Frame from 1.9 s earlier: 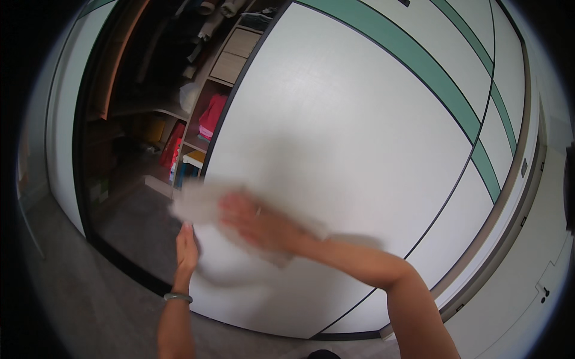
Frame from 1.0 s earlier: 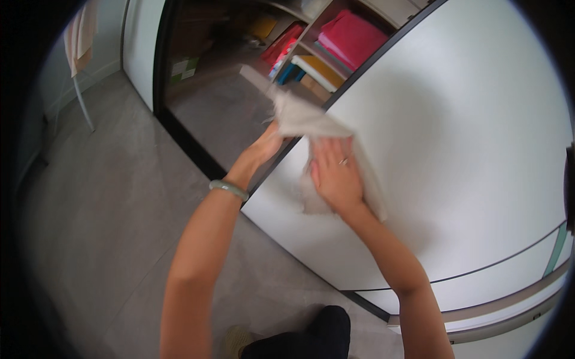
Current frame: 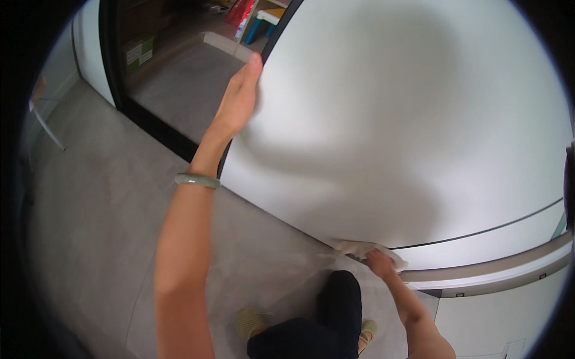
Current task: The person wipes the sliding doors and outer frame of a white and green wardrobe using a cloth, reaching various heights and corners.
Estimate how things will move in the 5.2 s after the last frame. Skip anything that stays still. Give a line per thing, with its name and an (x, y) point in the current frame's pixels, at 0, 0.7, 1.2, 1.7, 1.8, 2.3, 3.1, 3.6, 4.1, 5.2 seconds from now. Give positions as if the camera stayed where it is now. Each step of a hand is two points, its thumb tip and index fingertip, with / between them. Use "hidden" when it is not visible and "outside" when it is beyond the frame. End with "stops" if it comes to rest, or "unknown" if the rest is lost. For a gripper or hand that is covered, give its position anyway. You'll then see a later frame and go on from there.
beige frayed cloth: (367, 251) hidden hidden (264, 170) (256, 192) (383, 252) (303, 220) (239, 112) (229, 191) (132, 27)
left hand: (255, 54)/(264, 63) (246, 55)/(264, 64) (244, 55)/(260, 63) (251, 54)/(265, 62) (248, 54)/(258, 64) (236, 53)/(250, 64) (162, 258)/(152, 246) (110, 303)/(99, 302) (122, 303)/(110, 301) (136, 310)/(122, 306)

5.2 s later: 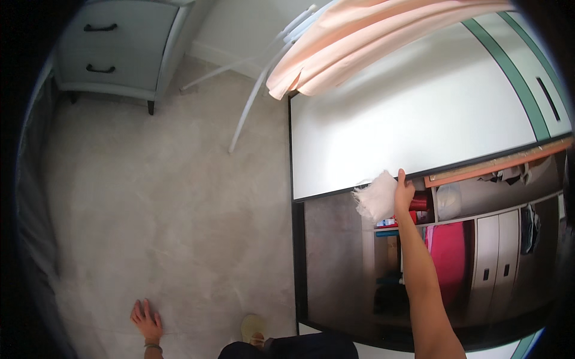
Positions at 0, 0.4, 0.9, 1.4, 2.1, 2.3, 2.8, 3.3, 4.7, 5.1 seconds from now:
beige frayed cloth: (376, 197) (376, 209) (367, 212) (363, 207) (363, 204) (359, 208) (375, 180) (529, 140) (492, 134) (510, 95)
white sliding door with green stripes: (418, 112) (417, 119) (427, 115) (392, 141) (400, 143) (402, 138) (438, 101) stops
left hand: (153, 315)/(143, 302) (148, 299)/(139, 286) (134, 236)/(129, 219) (128, 192)/(126, 179) (348, 90)/(351, 83) (353, 82)/(352, 75) (330, 82)/(330, 82) (338, 81)/(341, 84) stops
right hand: (401, 168)/(400, 179) (402, 183)/(404, 186) (401, 198)/(402, 200) (399, 199)/(399, 208) (391, 203)/(389, 208) (390, 209)/(388, 214) (384, 189)/(399, 186) (541, 131)/(547, 123) (496, 135)/(506, 125) (514, 86)/(527, 89)

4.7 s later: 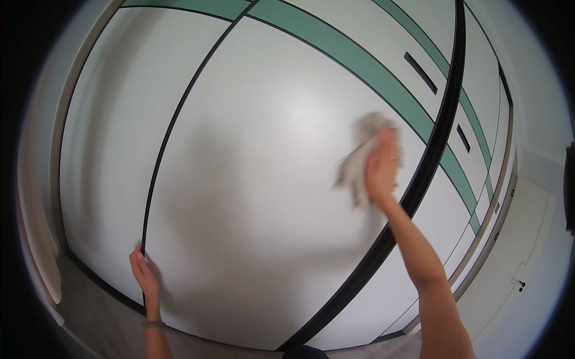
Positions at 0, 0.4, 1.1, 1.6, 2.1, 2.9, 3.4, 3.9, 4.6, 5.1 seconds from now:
beige frayed cloth: (367, 157) (354, 76) (199, 125) (169, 246) (185, 312) (279, 345) (362, 194) (212, 316) (326, 161) (218, 313)
left hand: (138, 254)/(140, 246) (141, 256)/(143, 249) (137, 251)/(147, 249) (123, 241)/(141, 242) (152, 244)/(146, 243) (127, 244)/(121, 245) (124, 250)/(119, 253) (125, 248)/(122, 251) stops
right hand: (373, 156)/(379, 135) (361, 65)/(378, 57) (189, 123)/(196, 91) (168, 263)/(158, 242) (170, 316)/(157, 308) (280, 349)/(268, 344) (367, 201)/(380, 181) (223, 321)/(211, 315) (327, 175)/(340, 153) (222, 314)/(202, 310)

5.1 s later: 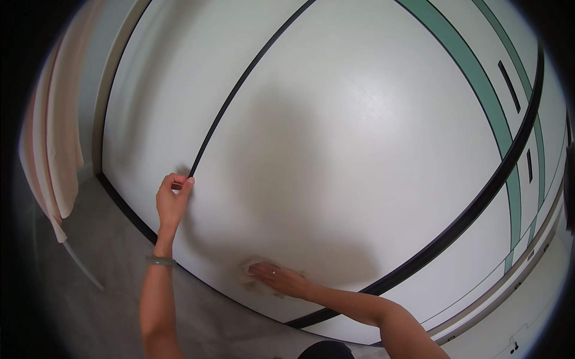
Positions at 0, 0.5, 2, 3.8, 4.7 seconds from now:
beige frayed cloth: (268, 275) (397, 207) (384, 194) (462, 154) (274, 292)
right hand: (270, 277)/(251, 268) (388, 205)/(394, 199) (366, 187)/(382, 184) (457, 153)/(466, 139) (277, 303)/(269, 291)

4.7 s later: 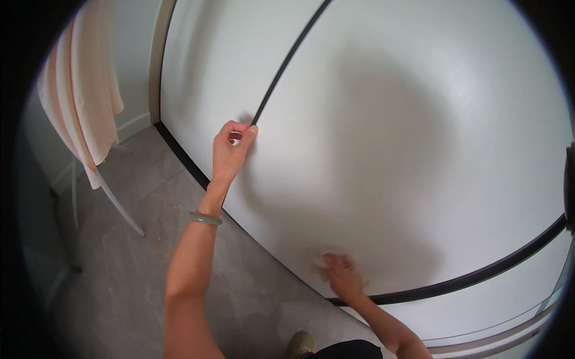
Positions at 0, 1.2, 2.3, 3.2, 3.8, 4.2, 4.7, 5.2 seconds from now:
beige frayed cloth: (332, 263) (274, 205) (248, 238) (195, 233) (316, 12) (208, 148) (196, 164) (187, 164)
white drying rack draped with a peach towel: (83, 103) (83, 103) (83, 103) (32, 136) hidden (27, 179) (33, 157) (33, 157)
left hand: (254, 129)/(248, 133) (247, 120)/(266, 131) (232, 175)/(234, 149) (80, 173)/(82, 162) (78, 170)/(78, 164) (75, 179)/(77, 161) (160, 185)/(158, 171) (171, 162)/(171, 167)
right hand: (331, 276)/(327, 261) (266, 219)/(261, 205) (241, 248)/(239, 243) (199, 229)/(186, 220) (308, 51)/(316, 25) (210, 169)/(216, 154) (203, 180)/(202, 165) (194, 181)/(203, 168)

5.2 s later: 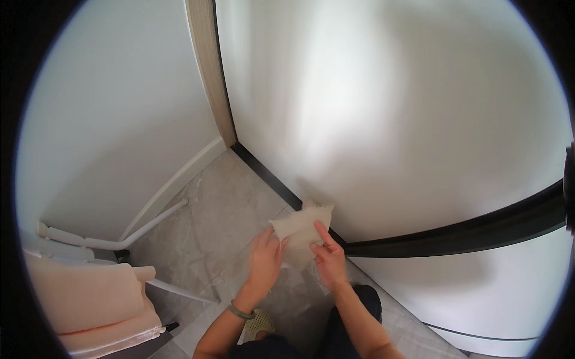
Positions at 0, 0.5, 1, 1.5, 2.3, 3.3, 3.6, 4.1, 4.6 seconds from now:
beige frayed cloth: (302, 230) (315, 219) (332, 204) (333, 204) (328, 203) (328, 200) (327, 201) (324, 203) (380, 203)
left hand: (287, 239)/(283, 238) (323, 230)/(322, 231) (337, 213)/(342, 203) (338, 210)/(340, 202) (336, 211)/(339, 200) (335, 207)/(339, 202) (335, 206)/(339, 201) (336, 209)/(338, 205) (382, 212)/(393, 197)
right hand: (313, 247)/(318, 225) (332, 247)/(336, 235) (333, 271)/(336, 259) (330, 273)/(332, 260) (329, 276)/(330, 264) stops

